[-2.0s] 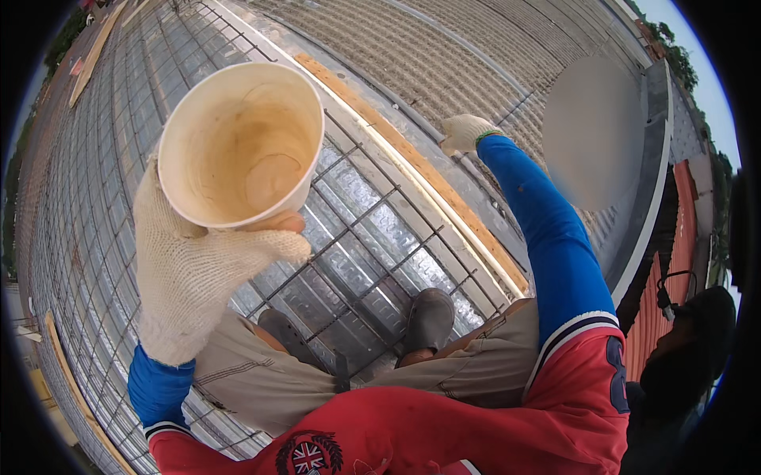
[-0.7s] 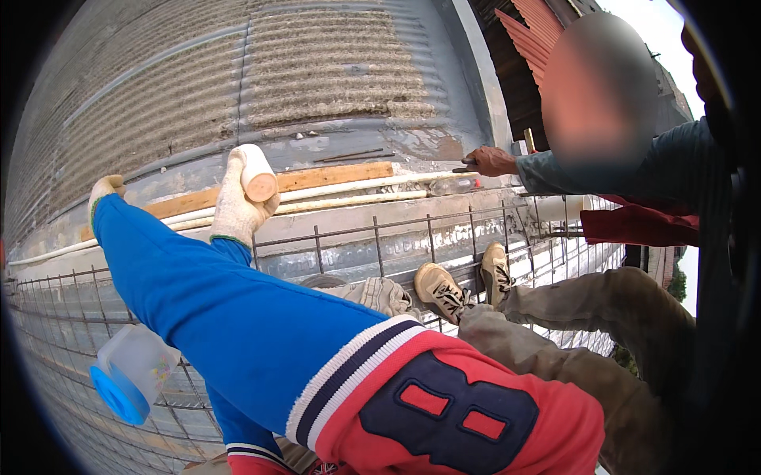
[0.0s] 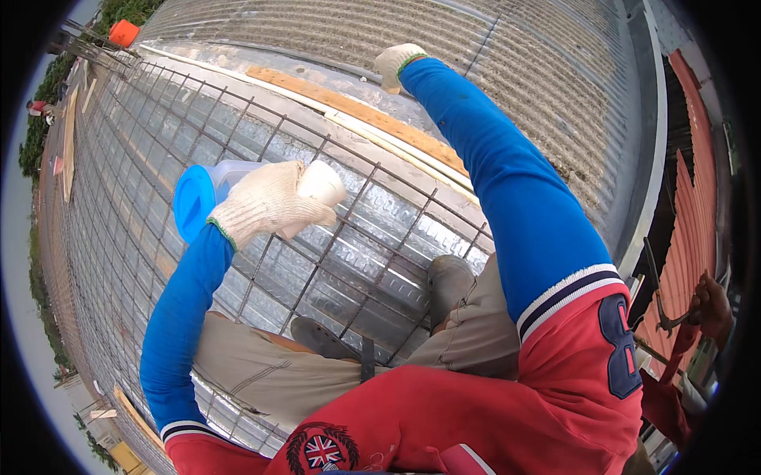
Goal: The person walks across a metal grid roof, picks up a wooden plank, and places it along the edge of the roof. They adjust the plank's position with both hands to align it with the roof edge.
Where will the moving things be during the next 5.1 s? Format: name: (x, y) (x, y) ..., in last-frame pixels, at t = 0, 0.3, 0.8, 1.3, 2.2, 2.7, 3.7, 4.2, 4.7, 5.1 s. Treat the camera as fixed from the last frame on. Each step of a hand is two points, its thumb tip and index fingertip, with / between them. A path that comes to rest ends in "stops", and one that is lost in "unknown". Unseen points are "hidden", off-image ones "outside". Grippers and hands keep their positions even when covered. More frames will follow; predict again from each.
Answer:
white paper cup: (321, 186) (283, 206) (293, 215) (302, 217) (321, 210) (323, 208) (282, 267) (300, 247) (319, 236) (325, 238)
left hand: (328, 224)/(308, 197) (288, 244)/(270, 212) (291, 252)/(278, 219) (297, 251)/(281, 228) (303, 246)/(299, 221) (305, 243)/(300, 220) (283, 288)/(272, 279) (298, 271)/(287, 251) (311, 262)/(308, 219) (313, 260)/(320, 216)
right hand: (398, 83)/(395, 78) (423, 95)/(423, 86) (429, 90)/(430, 80) (436, 90)/(433, 79) (430, 93)/(431, 82) (430, 94)/(430, 82) (406, 88)/(411, 79) (409, 83)/(409, 73) (414, 85)/(420, 76) (407, 92)/(417, 84)

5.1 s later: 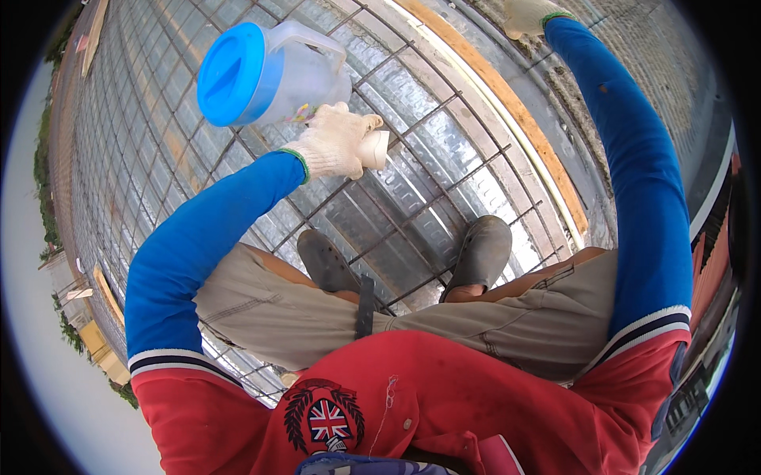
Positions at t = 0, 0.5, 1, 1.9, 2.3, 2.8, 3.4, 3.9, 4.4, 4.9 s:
white paper cup: (372, 150) (332, 167) (321, 180) (321, 182) (321, 182) (321, 182) hidden hidden hidden hidden
left hand: (350, 170)/(372, 123) (326, 192)/(326, 149) (312, 201)/(308, 164) (211, 254)/(192, 223) (223, 340)/(209, 332) (279, 420)/(264, 402) (228, 450)/(254, 453) (101, 359)/(119, 370) (103, 286)/(117, 297) (52, 205)/(57, 209)
right hand: (515, 35)/(527, 33) (486, 21)/(491, 9) (464, 17)/(467, 4) (481, 43)/(491, 35) (482, 176)/(494, 155) (298, 458)/(334, 415) (144, 355)/(126, 419) unknown

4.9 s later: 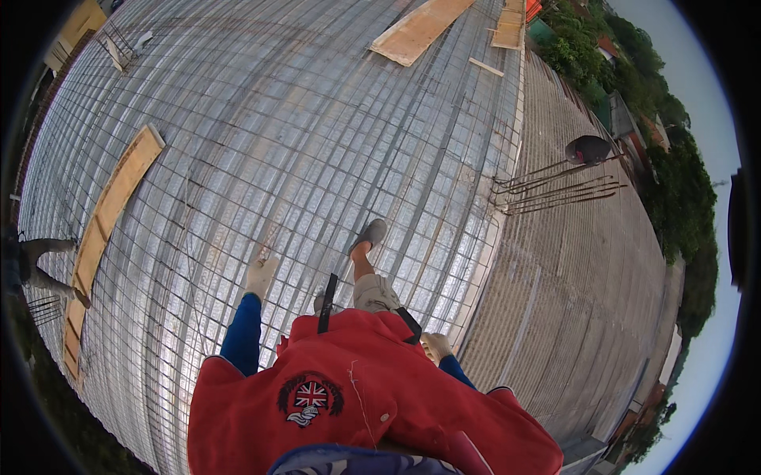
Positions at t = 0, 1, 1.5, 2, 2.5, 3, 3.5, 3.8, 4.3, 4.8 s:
left hand: (273, 262)/(272, 270) (316, 177)/(311, 193) (286, 81)/(285, 92) (319, 119)/(316, 130) (326, 90)/(325, 99) (315, 48)/(314, 53) (303, 12)/(300, 14) outside/(329, 3) outside outside
right hand: (422, 337)/(427, 342) (440, 172)/(444, 177) (432, 117)/(437, 123) (424, 72)/(430, 73) (423, 38)/(429, 42) (410, 41)/(413, 47) (395, 38)/(400, 45) outside/(411, 7) outside outside

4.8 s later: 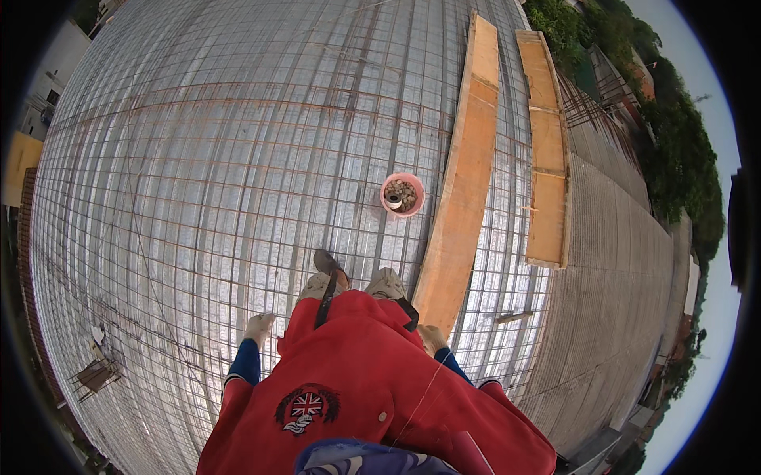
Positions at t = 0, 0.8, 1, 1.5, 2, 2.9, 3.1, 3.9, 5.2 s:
left hand: (273, 319)/(270, 325) (279, 251)/(276, 256) (279, 211)/(277, 211) (301, 118)/(294, 132) (317, 66)/(313, 74) (403, 13)/(398, 15) (406, 12)/(401, 14) outside (506, 12)/(497, 12)
right hand: (417, 325)/(419, 331) (415, 175)/(415, 184) (420, 149)/(422, 157) (424, 133)/(426, 141) (439, 95)/(440, 103) (493, 83)/(494, 95) (500, 62)/(500, 72) (519, 62)/(517, 68) (548, 76)/(549, 85)

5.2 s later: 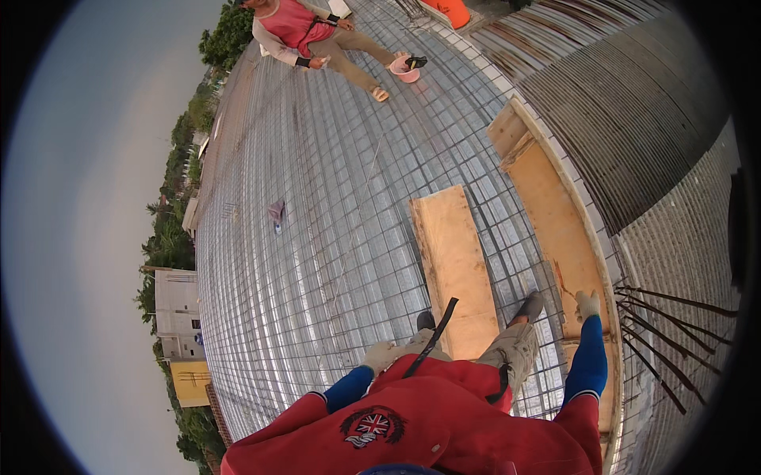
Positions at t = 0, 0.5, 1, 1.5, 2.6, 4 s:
wooden plank with cross battens and a grey face: (571, 249) (571, 249) (571, 249) (585, 289) (569, 290) (525, 388)
left hand: (404, 349)/(396, 356) (393, 354)/(389, 360) (368, 385)/(357, 390) (367, 427)/(355, 432) (513, 284)/(506, 280) (464, 293)/(481, 283)
right hand: (579, 296)/(592, 291) (580, 317)/(590, 319) (594, 305)/(610, 295) (598, 308)/(610, 293) (571, 323)/(579, 319) (554, 441)/(551, 434)

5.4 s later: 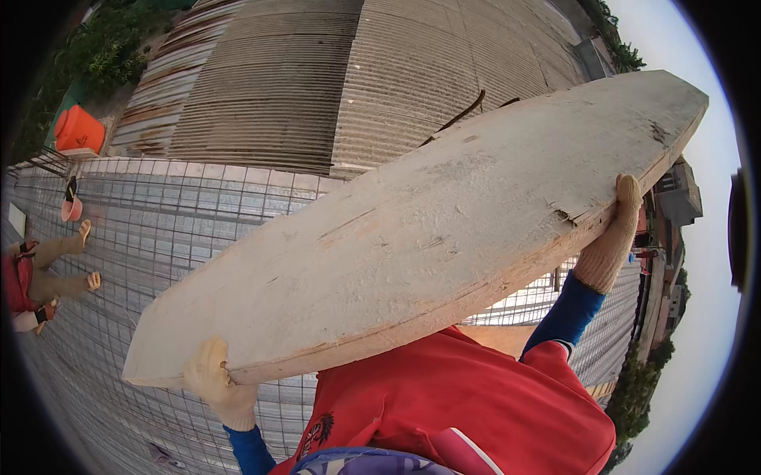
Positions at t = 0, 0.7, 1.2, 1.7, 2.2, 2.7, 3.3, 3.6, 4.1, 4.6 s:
wooden plank with cross battens and a grey face: (416, 237) (208, 289) (185, 258) (172, 232) (165, 215) (153, 220) (159, 239) (182, 269) (232, 295) (284, 315)
left hand: (250, 350)/(227, 337) (239, 411)/(217, 408) (273, 421)/(251, 427) (336, 363)/(307, 390) (299, 266)/(287, 286) (280, 265)/(271, 285) (252, 280)/(243, 302) (244, 291)/(234, 314) (257, 311)/(253, 320) (434, 389)/(441, 378)
right hand: (629, 184)/(614, 174) (282, 72)/(293, 73) (169, 173)/(178, 168) (133, 200)/(145, 198) (129, 206)/(137, 201) (132, 220)/(140, 212) (263, 279)/(270, 272) (329, 348)/(325, 325) (323, 360)/(325, 340) (309, 349)/(310, 341)

